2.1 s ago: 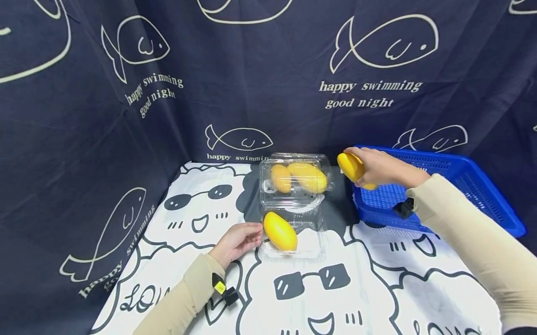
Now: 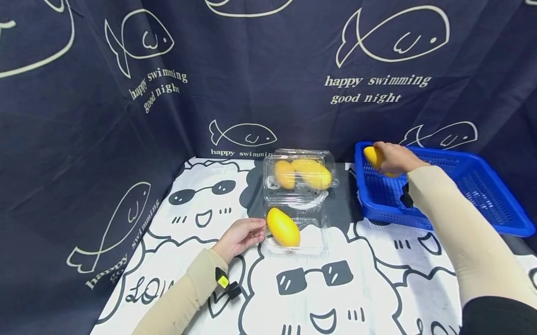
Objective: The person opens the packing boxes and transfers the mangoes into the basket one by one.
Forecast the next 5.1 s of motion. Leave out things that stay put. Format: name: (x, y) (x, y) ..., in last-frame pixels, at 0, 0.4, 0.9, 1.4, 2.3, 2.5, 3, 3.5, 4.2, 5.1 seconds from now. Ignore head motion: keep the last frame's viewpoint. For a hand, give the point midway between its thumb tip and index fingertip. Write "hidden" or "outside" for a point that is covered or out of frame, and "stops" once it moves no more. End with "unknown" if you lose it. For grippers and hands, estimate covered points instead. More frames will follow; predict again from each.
yellow mango: (378, 159) (382, 168) (380, 174) (376, 174) stops
right hand: (382, 159) (387, 167) (385, 174) (380, 175) (383, 175) (384, 174) (386, 169) (379, 167) (356, 166) (321, 180)

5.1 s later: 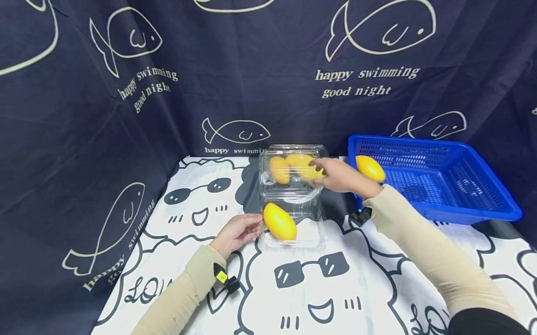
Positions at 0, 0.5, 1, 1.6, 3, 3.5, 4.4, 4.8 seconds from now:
yellow mango: (279, 221) (279, 221) (279, 221) (279, 221) (279, 222) (279, 221) (287, 213) (294, 204)
right hand: (315, 174) (300, 190) (291, 204) (284, 215) (282, 225) (282, 225) (291, 214) (297, 204)

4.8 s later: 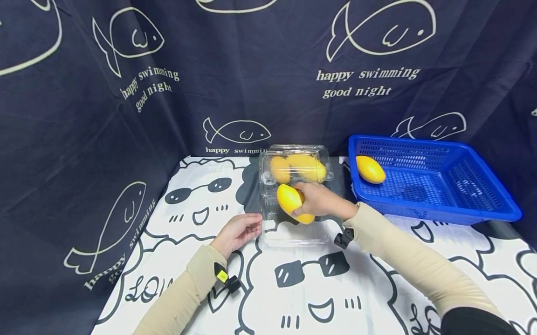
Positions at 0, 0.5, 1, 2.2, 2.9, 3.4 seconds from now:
yellow mango: (294, 204) (306, 192) (322, 174) (356, 141) (377, 144) (383, 150)
right hand: (297, 204) (309, 192) (325, 173) (360, 140) (382, 142) (389, 150)

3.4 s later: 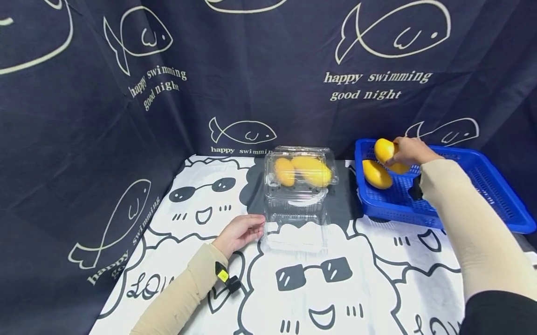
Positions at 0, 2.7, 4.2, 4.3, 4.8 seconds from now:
yellow mango: (391, 155) (403, 175) stops

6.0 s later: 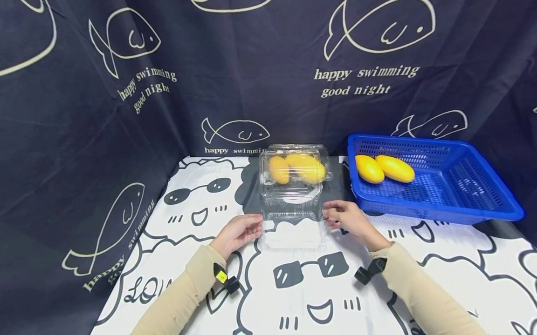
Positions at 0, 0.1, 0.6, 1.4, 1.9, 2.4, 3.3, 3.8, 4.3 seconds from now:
clear plastic clamshell box: (291, 218) (291, 218) (292, 217) (285, 204) (271, 192) (251, 188) (220, 186) (214, 187) (213, 190)
left hand: (267, 219) (267, 219) (268, 218) (257, 207) (243, 197) (224, 189) (193, 190) (189, 192) (190, 195)
right hand: (329, 210) (328, 212) (328, 215) (321, 204) (308, 195) (288, 187) (252, 187) (244, 191) (243, 194)

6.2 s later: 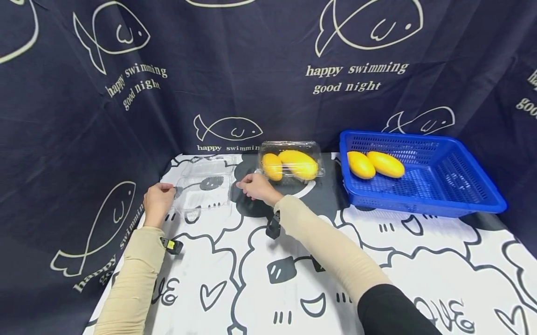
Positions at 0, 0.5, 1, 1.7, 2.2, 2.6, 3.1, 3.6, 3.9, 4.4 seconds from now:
left hand: (175, 187) (182, 179) (201, 168) (224, 158) (243, 153) (255, 154) (261, 155) (266, 159) stops
right hand: (243, 186) (250, 176) (266, 165) (294, 151) (309, 147) (316, 150) (316, 156) (316, 162) stops

